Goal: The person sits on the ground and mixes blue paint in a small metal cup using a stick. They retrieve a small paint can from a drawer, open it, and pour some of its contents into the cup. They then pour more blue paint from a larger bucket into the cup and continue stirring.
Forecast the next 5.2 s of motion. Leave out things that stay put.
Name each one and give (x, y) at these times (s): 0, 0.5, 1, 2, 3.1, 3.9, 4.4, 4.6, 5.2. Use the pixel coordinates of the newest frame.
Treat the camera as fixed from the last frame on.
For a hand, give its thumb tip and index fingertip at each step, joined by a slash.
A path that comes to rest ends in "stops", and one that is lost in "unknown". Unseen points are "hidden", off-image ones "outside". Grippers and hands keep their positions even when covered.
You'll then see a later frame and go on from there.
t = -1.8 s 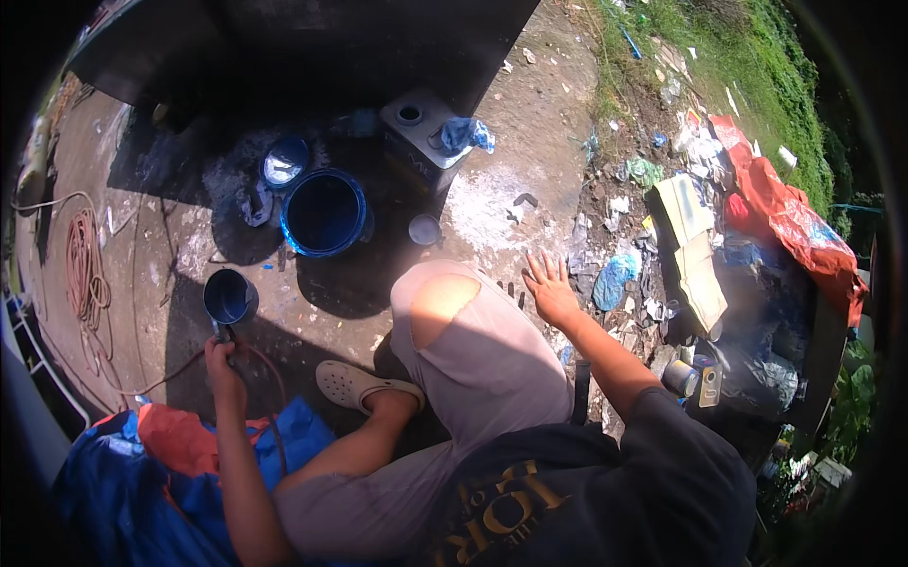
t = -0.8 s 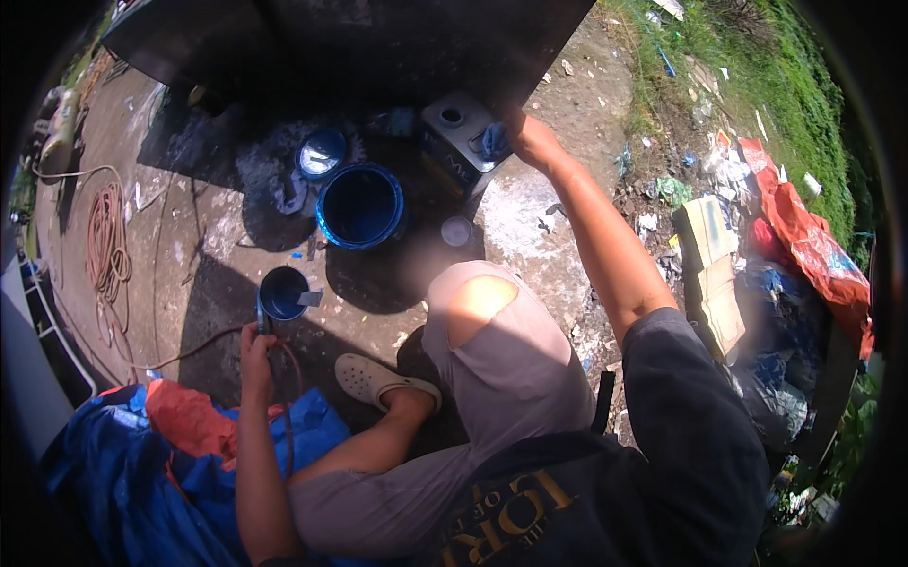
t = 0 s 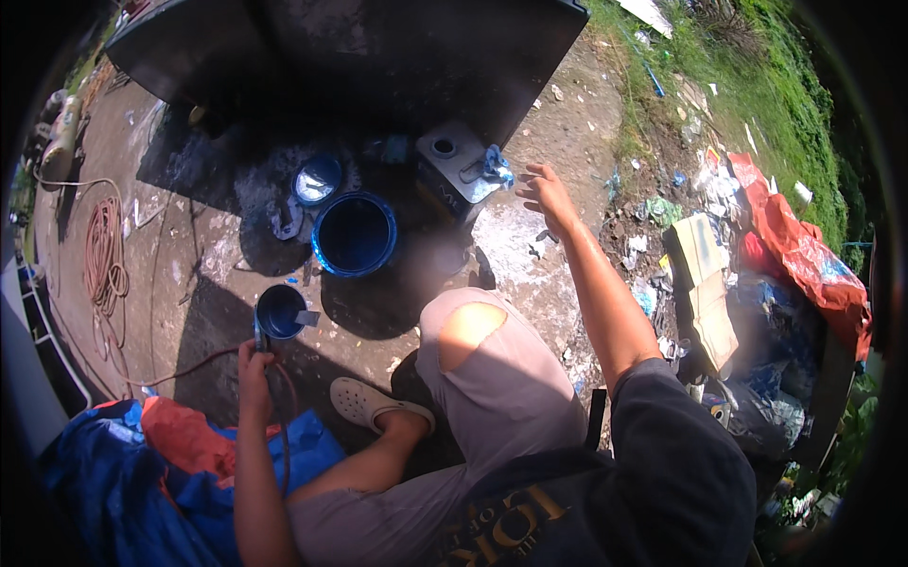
spray gun with metal paint cup: (278, 315) (280, 312) (279, 311) (282, 313) (293, 294) (288, 311) (280, 310) stops
flat stirring stick: (305, 318) (305, 318) (305, 318) (305, 318) (305, 318) (287, 314) (277, 313) (276, 327) (275, 322)
blue-stained rag: (495, 169) (490, 156) (483, 175) (477, 180) (467, 186) stops
left hand: (265, 357)/(265, 341) (267, 355)/(266, 340) (267, 353)/(267, 338) (269, 356)/(269, 341) (278, 339)/(278, 326) (284, 353)/(275, 340) (277, 353)/(267, 339) stops
right hand: (530, 182)/(525, 166) (501, 170)/(500, 161) (517, 170)/(520, 156) (498, 171)/(494, 154) (351, 271)/(334, 226) (306, 316)/(310, 310) (302, 318)/(294, 306) (303, 329)/(293, 318) (302, 322)/(291, 308)

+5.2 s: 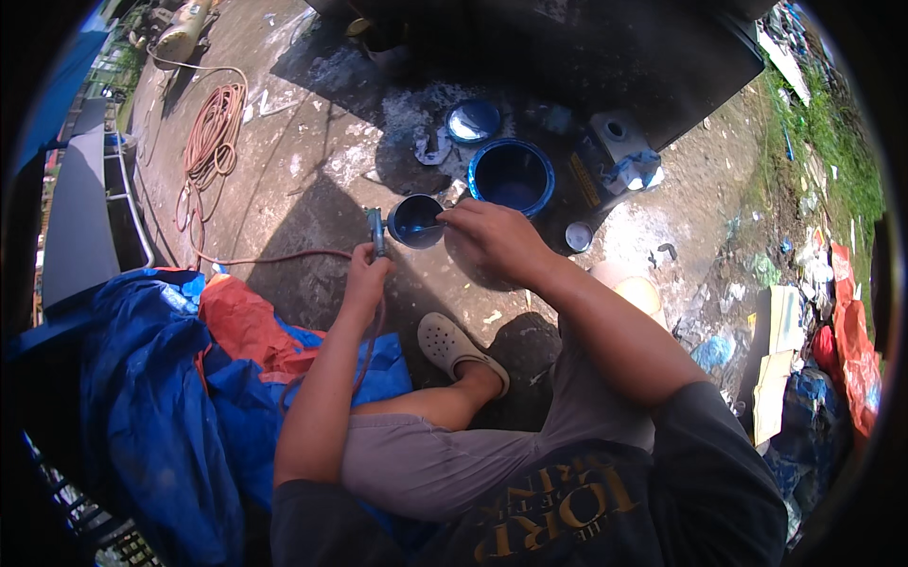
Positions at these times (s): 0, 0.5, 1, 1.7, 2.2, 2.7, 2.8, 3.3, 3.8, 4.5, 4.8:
spray gun with metal paint cup: (409, 224) (408, 223) (410, 224) (415, 232) (418, 237) (418, 236) (417, 236) (416, 235) (417, 234) (420, 231) (438, 218)
flat stirring stick: (427, 225) (425, 231) (425, 229) (431, 230) (434, 231) (431, 230) (430, 220) (431, 214) (433, 216) (435, 211) (456, 206)
left hand: (388, 263)/(382, 249) (388, 261)/(382, 247) (388, 263)/(383, 249) (393, 269)/(391, 260) (395, 272)/(394, 263) (397, 271)/(395, 263) (397, 271)/(394, 263) (395, 272)/(392, 263) (394, 271)/(394, 263) (400, 270)/(400, 263) (412, 255)/(408, 248)
right hand: (451, 237)/(443, 220) (448, 241)/(440, 225) (442, 242)/(438, 228) (448, 226)/(447, 219) (448, 227)/(444, 220) (447, 225)/(446, 221) (447, 222)/(446, 218) (448, 218)/(445, 213) (448, 222)/(444, 213) (449, 220)/(448, 213) (459, 212)/(457, 206)

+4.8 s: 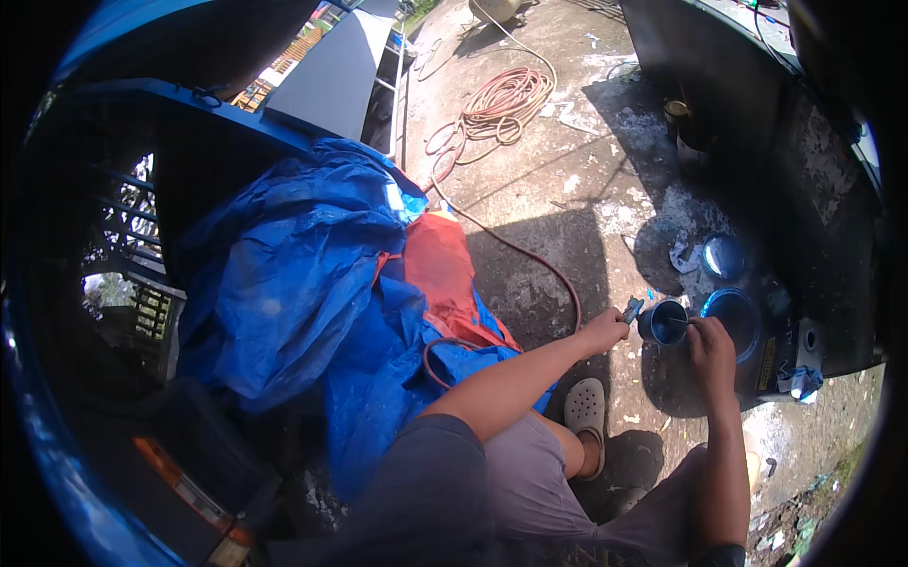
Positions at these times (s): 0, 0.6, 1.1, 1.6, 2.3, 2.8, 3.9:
spray gun with metal paint cup: (658, 320) (650, 323) (659, 321) (651, 327) (647, 326) (637, 323) (644, 334)
flat stirring stick: (681, 322) (671, 329) (680, 326) (671, 326) (659, 333) (644, 329) (664, 346)
left hand: (624, 334)/(621, 326) (619, 335)/(615, 330) (624, 335)/(621, 327) (616, 338)/(616, 331) (612, 336)/(613, 330) stops
right hand: (692, 331)/(692, 325) (685, 330)/(685, 326) (689, 330)/(688, 326) (689, 334)/(688, 328) (681, 342)/(680, 335) (674, 339)/(675, 331) (788, 386)/(796, 380)

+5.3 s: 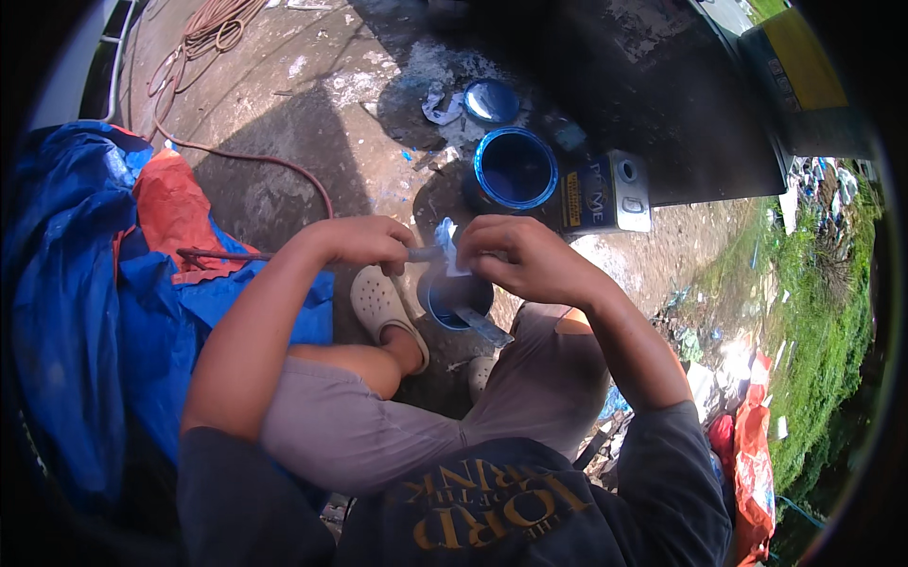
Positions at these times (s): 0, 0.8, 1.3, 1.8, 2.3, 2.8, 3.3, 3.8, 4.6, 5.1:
spray gun with metal paint cup: (454, 288) (457, 279) (448, 260) (453, 270) (498, 233) (513, 204) (515, 176) (506, 171) (496, 171) (575, 210)
flat stirring stick: (482, 326) (482, 326) (482, 326) (482, 326) (482, 326) (482, 326) (516, 182) (510, 172) (513, 186) (560, 314)
blue-stained rag: (448, 245) (462, 225) (457, 221) (472, 236) (644, 182) (638, 192) stops
left hand: (393, 268)/(406, 265) (407, 261)/(416, 252) (409, 251)/(413, 243) (407, 259)/(417, 248) (397, 246)/(409, 243) (402, 228)/(415, 220) (419, 219)/(414, 204) (405, 213)/(395, 191) (392, 215)/(393, 200) (414, 233)/(420, 215)
right hand: (470, 268)/(466, 257) (482, 262)/(480, 249) (493, 252)/(495, 244) (503, 237)/(512, 237) (693, 181)/(689, 185) (660, 199)/(663, 202) (515, 197)/(527, 169) (512, 202)/(517, 180) (515, 200)/(515, 192) (546, 214)/(536, 193)

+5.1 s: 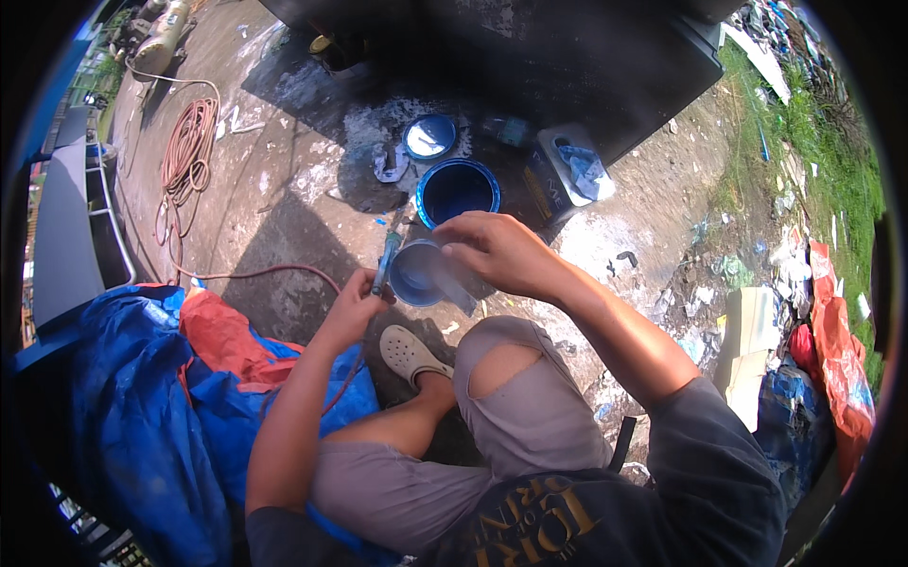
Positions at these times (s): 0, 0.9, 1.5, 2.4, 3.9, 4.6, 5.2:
spray gun with metal paint cup: (411, 272) (433, 291) (485, 292) (435, 260) (427, 251) stops
flat stirring stick: (453, 291) (453, 291) (453, 291) (453, 291) (450, 222) hidden hidden
left hand: (382, 301)/(385, 282) (418, 318)/(416, 291) (459, 320)/(459, 307) (454, 291)/(449, 292) (509, 335)/(500, 342) (350, 433)/(349, 414) (692, 526)/(694, 485)
right hand: (454, 252)/(444, 234) (616, 352)/(618, 336) (617, 301)/(621, 277) (378, 372)/(342, 330) (477, 235)/(478, 229) outside outside

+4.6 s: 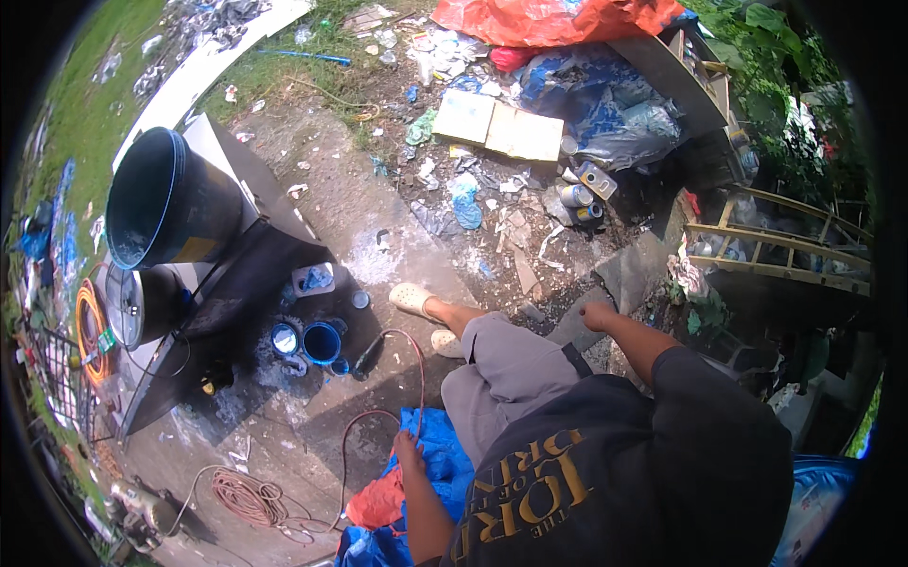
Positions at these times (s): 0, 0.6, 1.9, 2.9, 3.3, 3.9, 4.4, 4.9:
small gold paint can: hidden hidden (720, 89) (731, 69) (737, 58) (732, 92) (738, 143) (740, 155)
left hand: (405, 429)/(404, 428) (477, 303)/(459, 295) (716, 96)/(709, 80) (724, 72)/(721, 58) (729, 62)/(725, 47) (734, 102)/(725, 79) (742, 156)/(730, 142) (743, 168)/(732, 156)
right hand: (585, 320)/(579, 314) (606, 379)/(605, 376) (699, 321)/(696, 321) (733, 264)/(731, 265) (733, 249)/(731, 249) (733, 195)/(729, 195) (727, 107)/(719, 88) (719, 109)/(710, 83)

